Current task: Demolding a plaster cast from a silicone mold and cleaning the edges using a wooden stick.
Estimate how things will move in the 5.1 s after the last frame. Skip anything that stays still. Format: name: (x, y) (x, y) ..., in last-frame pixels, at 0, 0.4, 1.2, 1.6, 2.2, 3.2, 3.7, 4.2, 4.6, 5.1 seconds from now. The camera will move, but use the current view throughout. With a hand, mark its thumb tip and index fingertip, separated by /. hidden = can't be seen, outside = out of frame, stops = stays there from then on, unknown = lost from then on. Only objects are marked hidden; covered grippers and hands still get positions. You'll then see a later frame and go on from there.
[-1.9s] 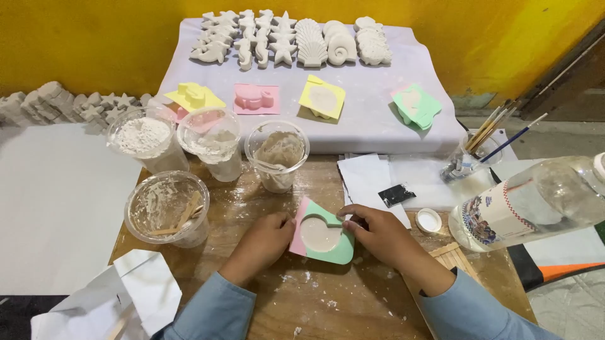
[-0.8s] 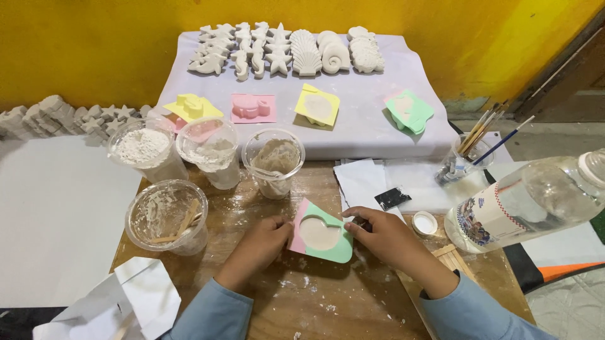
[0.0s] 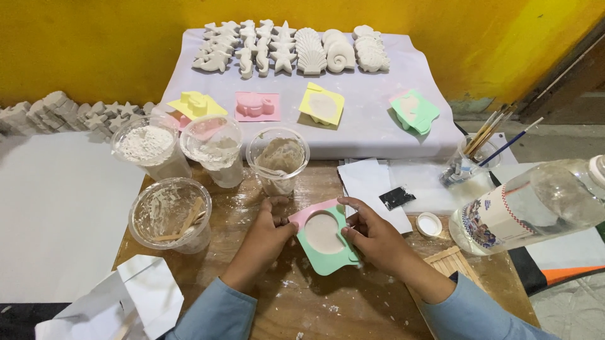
square panel of wooden popsicle sticks: (450, 268) (450, 268) (450, 268) (450, 268) (450, 268) (450, 268) (438, 308) (355, 312) (358, 246) (354, 272)
left hand: (293, 224)/(286, 203) (300, 232)/(293, 214) (304, 227)/(288, 208) (303, 230)/(292, 215) (302, 231)/(291, 221) (300, 235)/(304, 237) (307, 227)/(306, 230) (310, 217)/(304, 229) (311, 220)/(305, 231) (308, 217)/(299, 228)
right hand: (345, 231)/(343, 202) (344, 235)/(339, 209) (345, 229)/(340, 206) (354, 223)/(348, 199) (357, 219)/(352, 196) (445, 300)/(466, 264) (455, 307)/(481, 263) (386, 282)/(390, 272) (389, 249)/(384, 242) (383, 275)/(384, 273)

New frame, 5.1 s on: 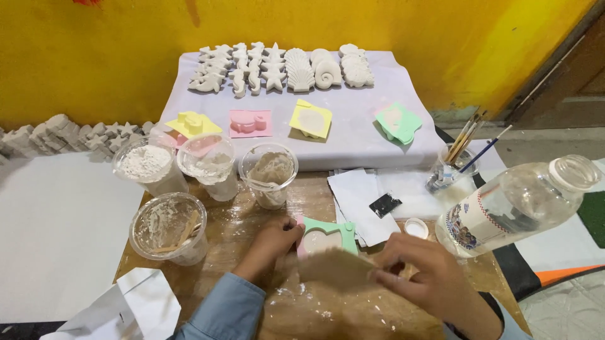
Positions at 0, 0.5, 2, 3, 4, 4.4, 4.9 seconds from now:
green and pink silicone mold with heart-like cavity: (325, 240) (321, 242) (325, 245) (326, 244) (310, 236) (326, 245) (326, 244)
square panel of wooden popsicle sticks: (337, 269) (334, 290) (345, 247) (345, 296) (341, 250) (343, 301) (360, 298)
right hand: (371, 277)/(373, 275) (370, 264)/(372, 258) (375, 265)/(375, 257) (374, 272)/(376, 266) (378, 253)/(380, 232) (371, 287)/(363, 262) (380, 276)/(376, 260)

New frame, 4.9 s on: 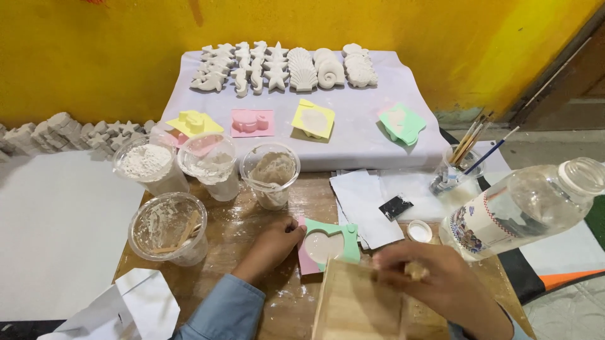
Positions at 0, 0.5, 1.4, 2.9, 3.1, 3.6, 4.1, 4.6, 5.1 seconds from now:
square panel of wooden popsicle sticks: (362, 304) (346, 283) (362, 306) (356, 251) (356, 295) (350, 295) (345, 305) (346, 310) (358, 238)
right hand: (382, 280)/(378, 264) (384, 265)/(381, 256) (386, 282)/(383, 278) (400, 256)/(397, 254) (388, 278)/(388, 278) (384, 277)/(387, 281) (384, 289)/(394, 294) (356, 298)/(347, 275) (388, 246)/(397, 247)

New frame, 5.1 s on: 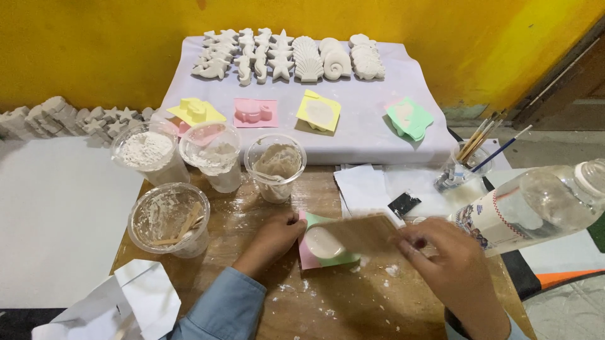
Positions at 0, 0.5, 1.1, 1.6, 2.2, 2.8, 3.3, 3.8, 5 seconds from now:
green and pink silicone mold with heart-like cavity: (325, 242) (326, 248) (328, 247) (322, 254) (323, 254) (322, 254) (322, 254) (323, 256) (352, 213)
square panel of wooden popsicle sticks: (364, 235) (371, 239) (355, 280) (369, 321) (372, 242) (365, 298) (394, 304) (380, 312) (379, 291)
left hand: (305, 223)/(303, 233) (302, 231)/(305, 237) (307, 228)/(303, 238) (312, 229)/(306, 239) (311, 235)/(297, 245) (308, 229)/(305, 239) (314, 235)/(306, 243) (312, 236)/(305, 243) (309, 211)/(322, 222)
right hand: (394, 244)/(404, 245) (409, 247)/(409, 248) (391, 289)/(402, 290) (384, 315)/(388, 316) (394, 251)/(398, 249) (386, 308)/(392, 305) (409, 275)/(403, 276) (353, 264)/(352, 270) (376, 202)/(367, 204)

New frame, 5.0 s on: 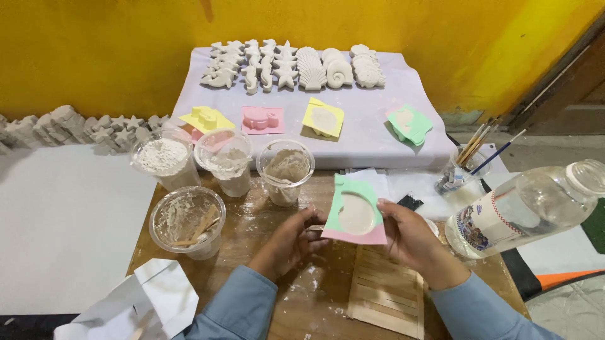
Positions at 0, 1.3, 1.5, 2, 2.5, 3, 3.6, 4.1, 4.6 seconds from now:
green and pink silicone mold with heart-like cavity: (355, 212) (358, 123) (362, 125) stops
green silicone dolphin mold with plaster cast: (408, 125) (408, 125) (408, 125) (408, 125) (401, 126) (397, 126) (381, 107) (335, 240) (336, 238)
left hand: (314, 212)/(326, 222) (317, 219)/(321, 223) (318, 219)/(320, 222) (319, 219)/(320, 223) (318, 220)/(319, 225) (314, 222)/(316, 227) (314, 220)/(321, 218) (334, 235)/(332, 226) (331, 233)/(329, 224)
right hand: (377, 203)/(368, 206) (384, 133)/(384, 128) (397, 102)/(384, 99) (341, 138)/(353, 128) (388, 91)/(385, 94) (416, 130)/(422, 127) (411, 91)/(407, 91) (350, 215)/(348, 222) (339, 231)/(337, 228)

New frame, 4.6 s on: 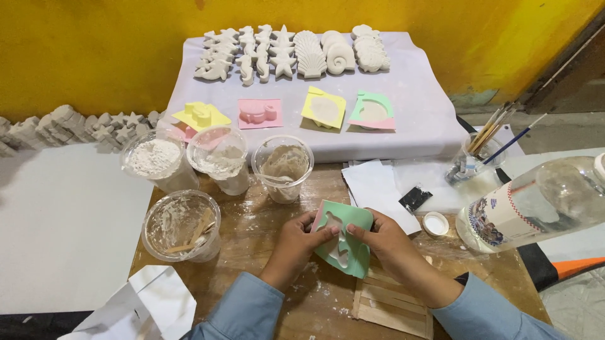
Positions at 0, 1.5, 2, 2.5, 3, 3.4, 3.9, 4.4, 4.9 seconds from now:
green silicone dolphin mold with plaster cast: (342, 238) (345, 258) (347, 253) (353, 251) (354, 253) (345, 240) (343, 228) stops
left hand: (338, 229)/(336, 219) (348, 251)/(348, 241) (342, 242)/(334, 215) (336, 229)/(333, 237) (338, 228)/(332, 235) (321, 219)/(319, 227) (341, 235)/(327, 208) (344, 235)/(327, 204) (347, 237)/(329, 203)
right hand: (347, 226)/(345, 221) (349, 232)/(356, 246) (354, 226)/(351, 235) (359, 221)/(356, 234) (357, 222)/(356, 235) (354, 224)/(354, 216) (351, 235)/(349, 213) (354, 239)/(353, 216) (351, 240)/(354, 212)

